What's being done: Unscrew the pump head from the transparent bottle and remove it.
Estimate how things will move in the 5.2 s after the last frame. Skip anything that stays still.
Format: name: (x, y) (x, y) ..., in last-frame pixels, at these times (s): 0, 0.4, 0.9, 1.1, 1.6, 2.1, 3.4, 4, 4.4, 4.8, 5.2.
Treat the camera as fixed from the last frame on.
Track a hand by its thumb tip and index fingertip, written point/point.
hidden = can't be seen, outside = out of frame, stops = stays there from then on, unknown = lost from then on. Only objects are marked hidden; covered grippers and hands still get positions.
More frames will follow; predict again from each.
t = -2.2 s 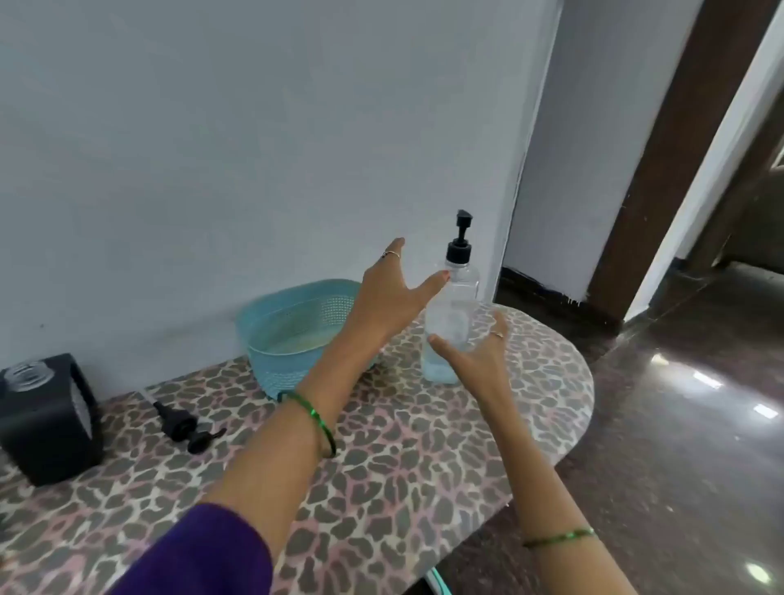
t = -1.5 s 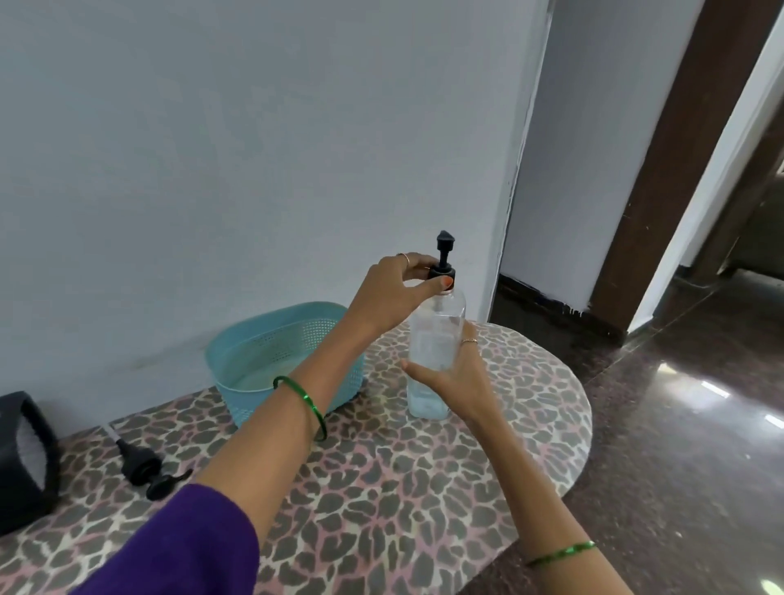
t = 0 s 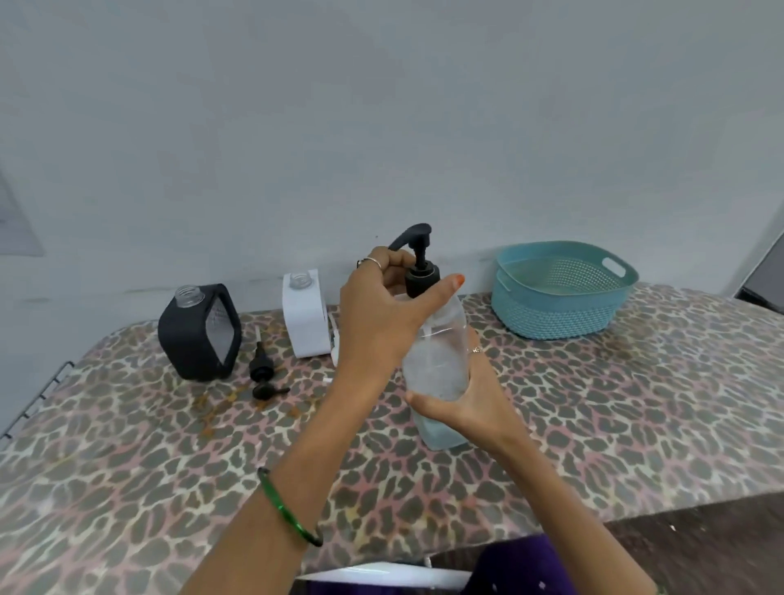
transparent plastic bottle: (439, 368) (458, 372) (469, 368) (472, 368) (471, 374) (467, 378) (467, 374) (458, 372) (460, 371) (459, 371) (461, 365)
black pump head with long tube: (421, 276) (464, 282) (480, 278) (482, 279) (468, 279) (476, 285) (475, 281) (467, 105) (468, 91) (257, 36) outside
left hand: (461, 275)/(427, 260) (457, 281)/(470, 251) (496, 284)/(476, 265) (503, 280)/(490, 262) (502, 270)/(448, 272) (480, 294)/(479, 260) (499, 284)/(486, 256) (494, 72)/(485, 80) (500, 51)/(486, 65) outside outside
right hand: (401, 394)/(427, 328) (420, 399)/(442, 333) (431, 407)/(444, 347) (434, 407)/(451, 350) (429, 404)/(434, 383) (427, 410)/(448, 377) (429, 405)/(435, 380) (427, 409)/(440, 358) (429, 410)/(447, 371) (428, 415)/(440, 355) (435, 420)/(438, 355)

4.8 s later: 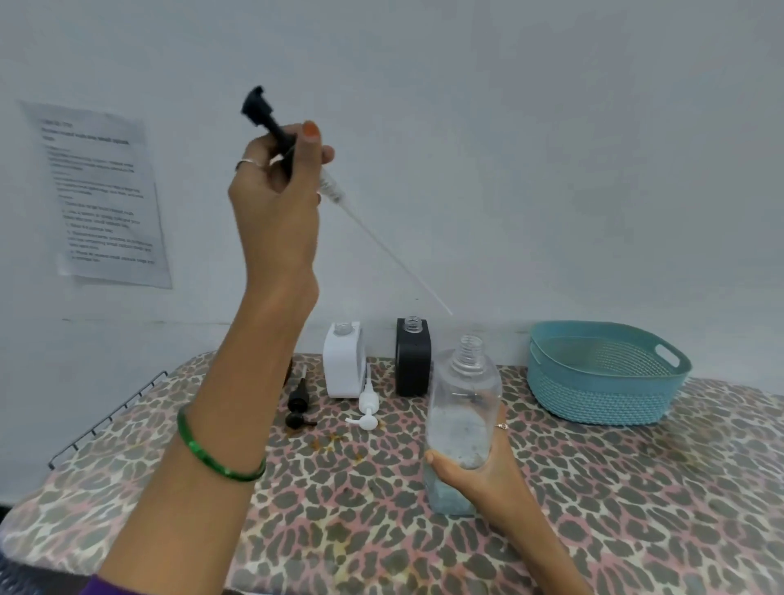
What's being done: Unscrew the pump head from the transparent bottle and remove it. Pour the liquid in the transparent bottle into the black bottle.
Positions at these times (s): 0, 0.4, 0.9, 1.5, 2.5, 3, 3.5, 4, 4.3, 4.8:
transparent plastic bottle: (462, 427) (466, 423) (464, 423) (467, 422) (467, 423) (465, 423) (464, 422) (465, 413) (457, 413) (435, 406)
black pump head with long tube: (298, 159) (32, 335) (68, 493) (125, 462) (148, 482) stops
black square bottle: (259, 361) (259, 361) (259, 361) (259, 361) (263, 360) (263, 360) (265, 373) (338, 445) (337, 446) (341, 437)
left hand: (304, 122)/(309, 130) (64, 309)/(51, 312) (103, 461)/(58, 478) (151, 447)/(112, 444) (279, 355)/(226, 341) (269, 365)/(239, 357) (268, 354)/(231, 338) (340, 441)/(306, 413) (344, 445)/(307, 420) (353, 448)/(314, 426)
right hand: (422, 462)/(449, 410) (428, 468)/(451, 412) (424, 465)/(452, 403) (419, 459)/(447, 408) (426, 467)/(449, 404) (424, 463)/(454, 402) (423, 465)/(450, 405) (425, 452)/(448, 411) (415, 452)/(442, 404) (434, 462)/(445, 361)

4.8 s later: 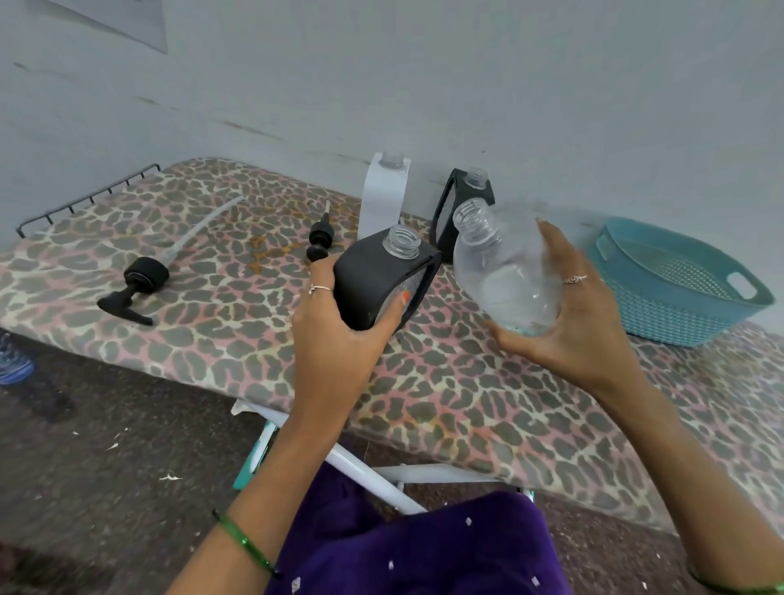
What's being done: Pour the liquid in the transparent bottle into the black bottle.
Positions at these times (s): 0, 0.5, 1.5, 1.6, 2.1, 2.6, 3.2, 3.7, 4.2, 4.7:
transparent plastic bottle: (506, 270) (520, 274) (533, 268) (532, 265) (533, 263) (533, 258) (531, 253) stops
black square bottle: (385, 280) (398, 283) stops
left hand: (403, 293)/(362, 256) (414, 301)/(373, 257) stops
right hand: (488, 329)/(534, 221) (514, 338)/(547, 224) (538, 327)/(556, 208) (539, 328)/(558, 207) (538, 323)/(558, 202) (544, 325)/(559, 197) (543, 319)/(560, 192) stops

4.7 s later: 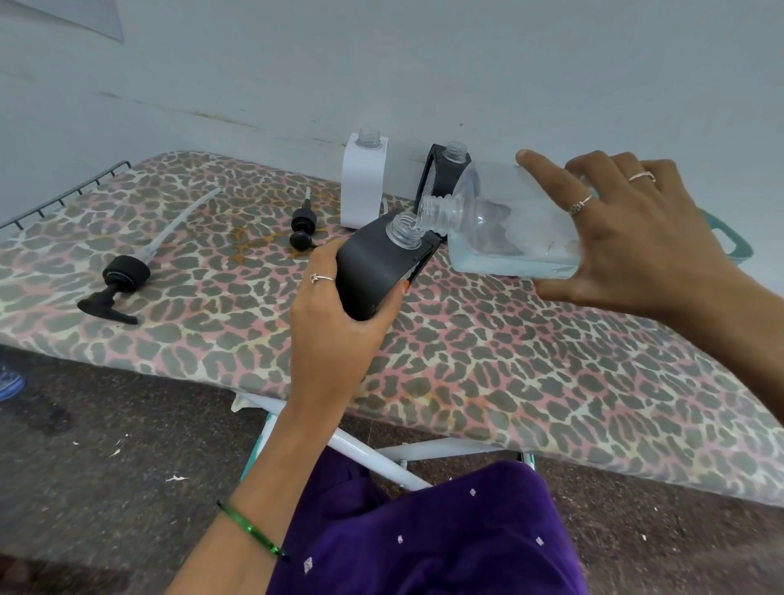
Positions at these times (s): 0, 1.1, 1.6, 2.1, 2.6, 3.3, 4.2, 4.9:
left hand: (400, 280)/(357, 239) (400, 282)/(353, 242) (420, 284)/(361, 240) (411, 277)/(364, 233) (410, 275)/(365, 233) (401, 270)/(361, 236) (394, 267)/(359, 234) (394, 266)/(358, 234)

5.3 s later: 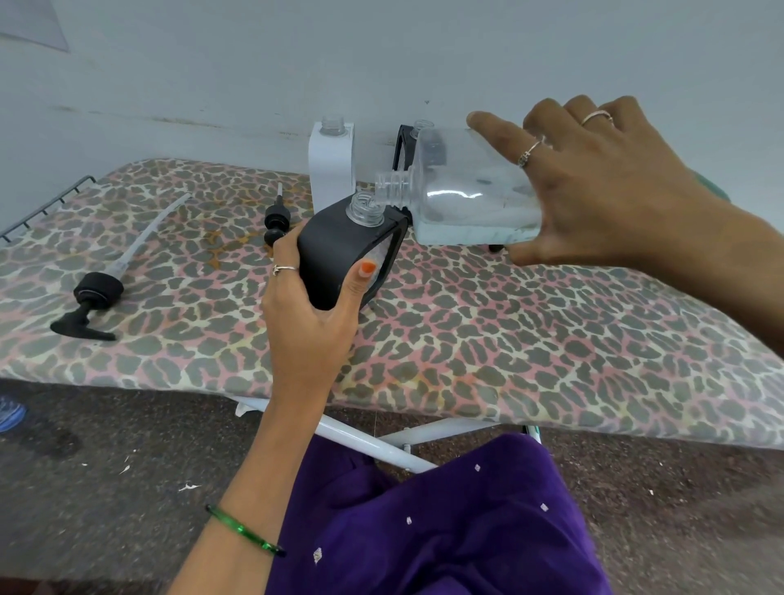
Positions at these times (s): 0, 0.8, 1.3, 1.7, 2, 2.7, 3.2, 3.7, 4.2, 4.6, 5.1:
transparent plastic bottle: (474, 186) (473, 185) (473, 185) (472, 185) (471, 185) (469, 184) (456, 203) (509, 223) (573, 237) (566, 237) (492, 276)
black square bottle: (349, 252) (347, 252) (347, 252) (346, 252) (346, 252) (345, 252) (340, 253) (337, 258) (333, 264) (334, 265) (202, 263)
left hand: (365, 254)/(326, 222) (363, 251)/(325, 226) (363, 251)/(324, 227) (363, 253)/(322, 227) (361, 251)/(322, 226) (361, 250)/(318, 226) (351, 247)/(311, 224) (336, 241)/(307, 224) (349, 257)/(297, 227) (348, 256)/(301, 231) (212, 247)/(163, 233)
right hand: (506, 244)/(489, 108) (505, 245)/(489, 108) (504, 246)/(491, 107) (501, 247)/(488, 106) (503, 247)/(486, 105) (505, 247)/(486, 106) (479, 268)/(476, 135) (463, 266)/(526, 172) (517, 250)/(583, 198) (511, 258)/(595, 191) (527, 251)/(596, 192)

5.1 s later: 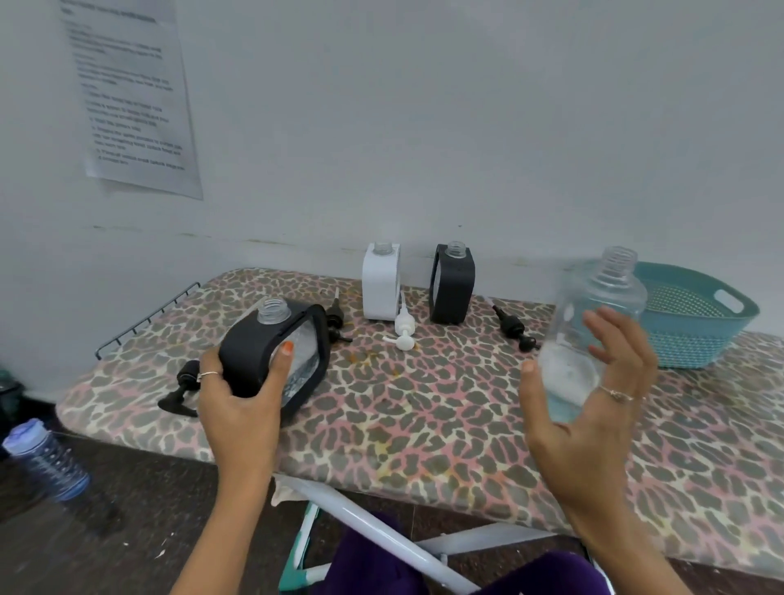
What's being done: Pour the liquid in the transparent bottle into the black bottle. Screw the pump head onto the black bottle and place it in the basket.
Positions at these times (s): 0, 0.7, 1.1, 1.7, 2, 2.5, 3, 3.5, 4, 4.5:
black square bottle: (276, 358) (248, 360) (246, 359) (246, 358) (247, 357) (244, 358) (236, 362) (240, 360) stops
black pump head with short tube: (334, 318) (334, 318) (313, 304) (282, 223) (255, 248) (236, 267) (225, 298) (242, 302) stops
left hand: (285, 347)/(251, 335) (260, 357)/(223, 347) (259, 357)/(221, 342) (261, 357)/(221, 343) (262, 357)/(223, 343) (261, 354)/(224, 342) (259, 354)/(223, 343) (265, 357)/(227, 345) stops
right hand: (533, 360)/(588, 314) (358, 326)/(309, 304) (324, 313)/(301, 292) (296, 211)/(285, 209) (259, 245)/(253, 242) (234, 265)/(231, 256) (222, 303)/(220, 281) (221, 317)/(252, 299) (232, 311)/(233, 300) (251, 305)/(232, 289)

